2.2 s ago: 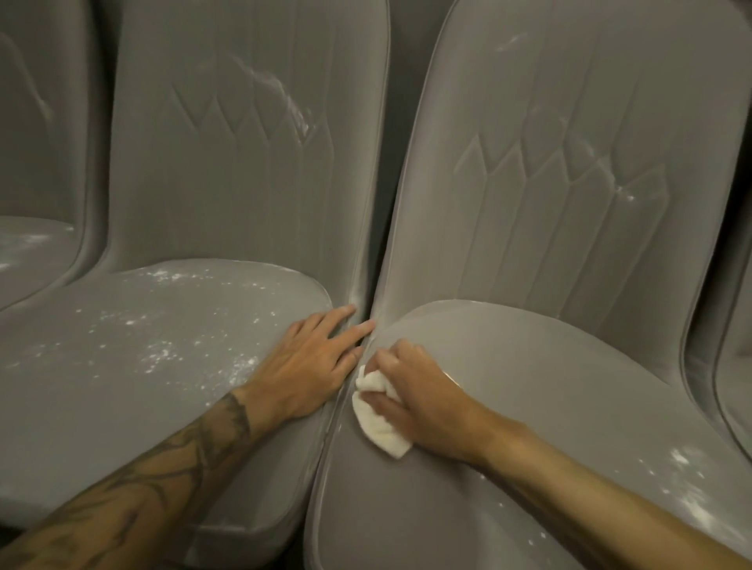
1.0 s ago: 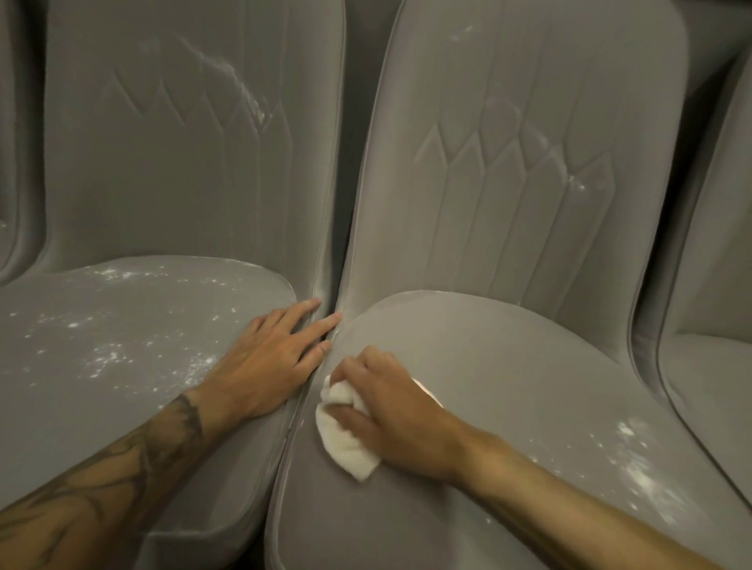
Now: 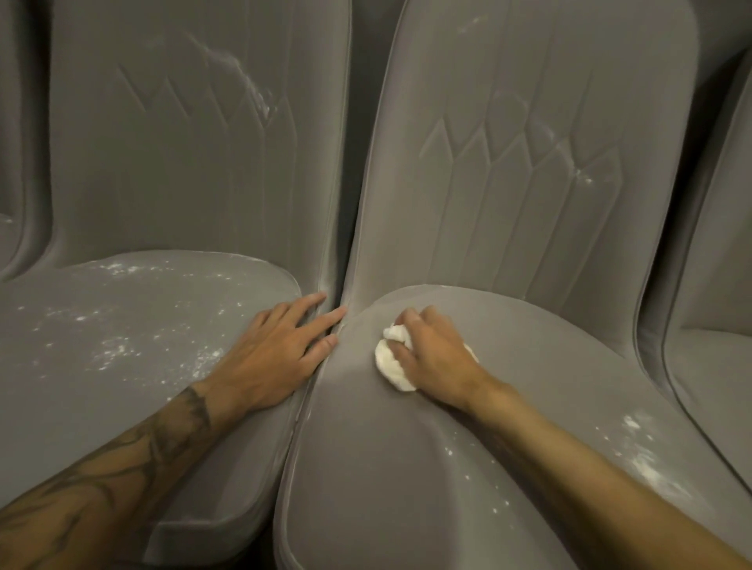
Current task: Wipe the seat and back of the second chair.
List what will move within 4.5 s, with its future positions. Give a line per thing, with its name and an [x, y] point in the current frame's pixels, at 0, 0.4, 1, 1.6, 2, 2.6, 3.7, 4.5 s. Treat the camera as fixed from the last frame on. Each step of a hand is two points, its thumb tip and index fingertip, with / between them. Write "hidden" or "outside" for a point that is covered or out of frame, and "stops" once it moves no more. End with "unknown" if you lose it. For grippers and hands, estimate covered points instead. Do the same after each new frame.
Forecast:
white wiping cloth: [401, 358] [425, 352] [425, 411] [498, 356] [527, 361] [524, 416] [610, 413] [636, 441]
right hand: [390, 338]/[396, 326] [416, 333]/[422, 321] [407, 393]/[407, 377] [490, 340]/[496, 329] [517, 344]/[521, 333] [505, 397]/[501, 381] [592, 396]/[590, 382] [618, 421]/[618, 409]

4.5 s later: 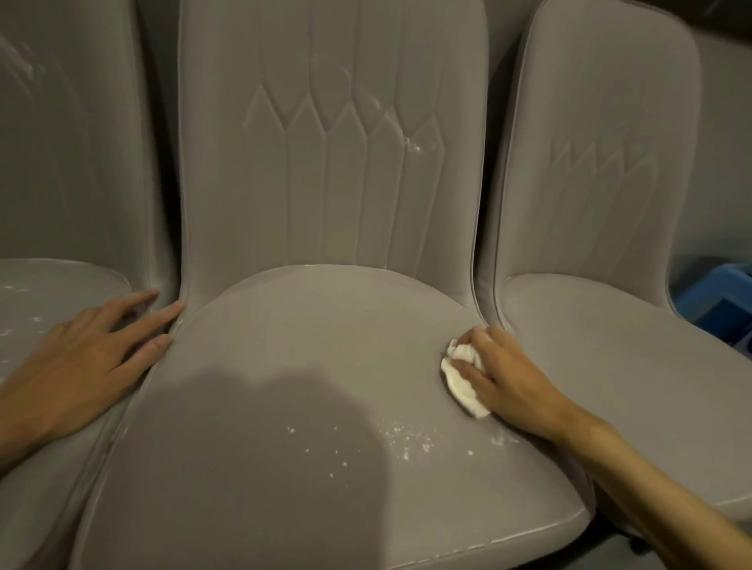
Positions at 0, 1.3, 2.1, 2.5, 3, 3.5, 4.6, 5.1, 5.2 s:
white wiping cloth: [466, 377] [423, 410] [407, 365] [387, 352] [304, 371] [250, 426] [160, 419] outside outside
left hand: [158, 339]/[174, 303] [152, 357]/[183, 330] [155, 362]/[173, 327] [152, 357]/[175, 328] [147, 358]/[172, 329] [148, 360]/[174, 331] [145, 355]/[175, 323] stops
right hand: [452, 363]/[453, 353] [413, 391]/[422, 376] [398, 347]/[411, 336] [380, 333]/[392, 322] [291, 351]/[302, 336] [226, 405]/[236, 382] [135, 386]/[154, 345] [69, 526]/[102, 472] outside/[108, 531]

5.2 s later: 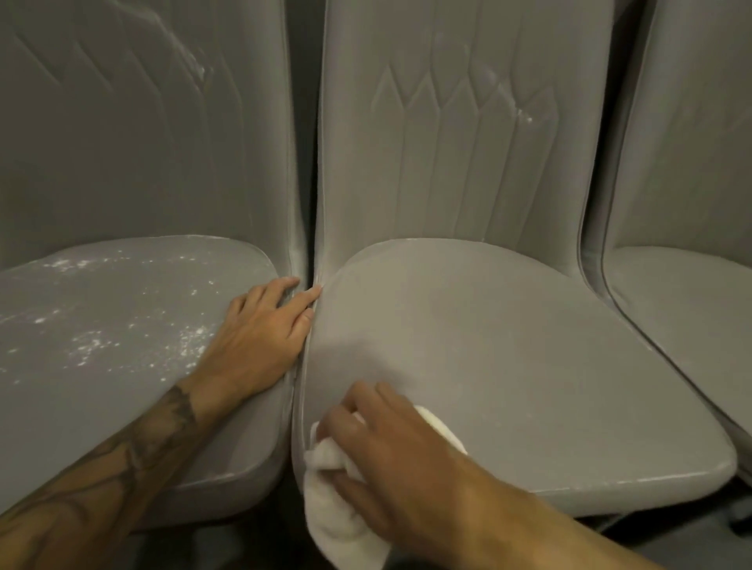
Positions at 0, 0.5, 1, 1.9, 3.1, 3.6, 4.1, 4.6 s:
white wiping cloth: [350, 491] [437, 420] [535, 389] [595, 421] [310, 343] [313, 424] [322, 444] [333, 521]
left hand: [308, 310]/[315, 287] [310, 307]/[316, 284] [308, 311]/[315, 286] [315, 303]/[325, 284] [275, 315]/[276, 303] [279, 311]/[282, 296] stops
right hand: [321, 467]/[324, 437] [421, 387]/[422, 373] [532, 365]/[533, 347] [589, 398]/[588, 379] [299, 312]/[308, 297] [292, 407]/[300, 386] [296, 411]/[305, 390] [297, 488]/[299, 456]

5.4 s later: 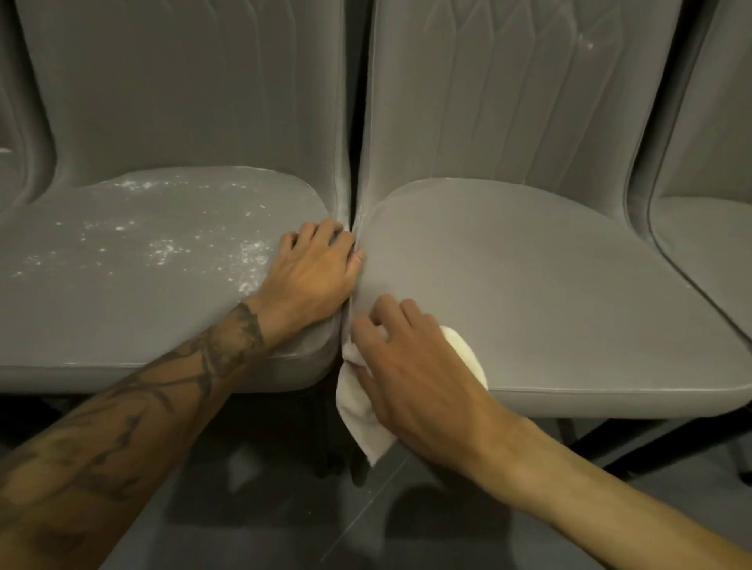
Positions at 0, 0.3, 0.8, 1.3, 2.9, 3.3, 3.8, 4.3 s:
white wiping cloth: [376, 394] [488, 405] [571, 410] [705, 396] [619, 237] [610, 252] [556, 219] [508, 194]
left hand: [356, 250]/[348, 244] [355, 256]/[347, 246] [355, 256]/[351, 247] [364, 256]/[351, 248] [353, 244]/[338, 256] [369, 221]/[346, 235] [369, 220]/[356, 229] [370, 223]/[360, 232]
right hand: [353, 366]/[359, 341] [467, 377]/[474, 363] [552, 371]/[561, 359] [707, 368]/[715, 361] [620, 224]/[635, 217] [606, 239]/[627, 234] [551, 207]/[563, 197] [500, 186]/[505, 178]

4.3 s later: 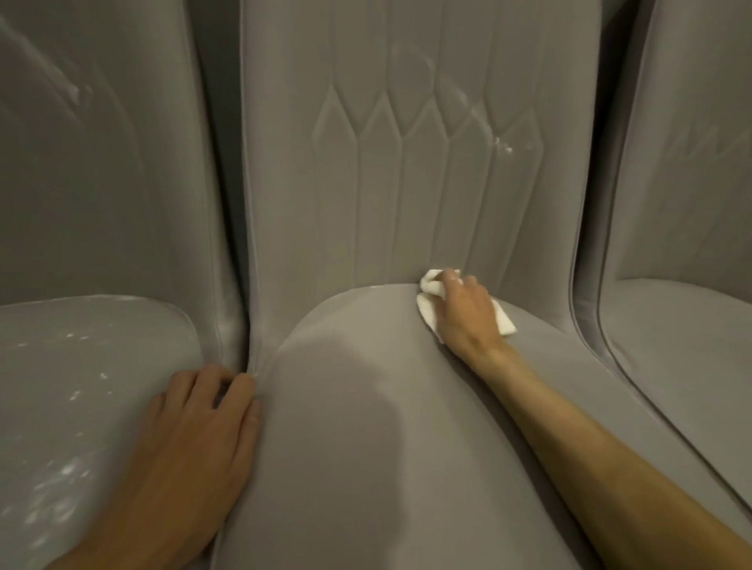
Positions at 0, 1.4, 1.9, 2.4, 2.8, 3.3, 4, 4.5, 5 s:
white wiping cloth: [442, 304] [300, 369] [302, 381] [320, 354] [364, 309] outside [526, 82] [519, 116] [504, 176]
left hand: [252, 404]/[244, 407] [249, 360]/[240, 366] [242, 365]/[248, 347] [246, 362]/[254, 339] [275, 268]/[254, 215] [298, 58]/outside stops
right hand: [431, 297]/[436, 284] [297, 370]/[282, 362] [307, 375]/[284, 368] [316, 348]/[301, 347] [371, 303]/[349, 298] outside [520, 69]/[534, 49] [505, 108]/[514, 89] [490, 171]/[489, 156]

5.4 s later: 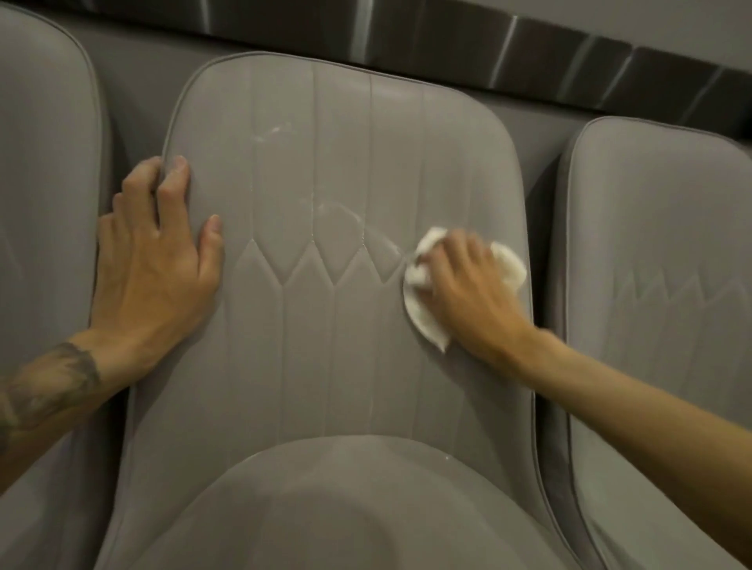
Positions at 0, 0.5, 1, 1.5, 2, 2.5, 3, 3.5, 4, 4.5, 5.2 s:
white wiping cloth: [438, 286] [420, 391] [413, 386] [410, 265] [399, 232] [387, 248] [364, 299] [359, 288] [355, 358] [353, 200] [322, 167]
right hand: [421, 279]/[430, 258] [401, 384]/[403, 367] [396, 385]/[402, 373] [391, 258]/[405, 235] [382, 222]/[397, 200] [364, 239]/[375, 219] [345, 302]/[350, 278] [342, 285]/[348, 266] [337, 357]/[341, 338] [337, 189]/[352, 160] [314, 153]/[331, 130]

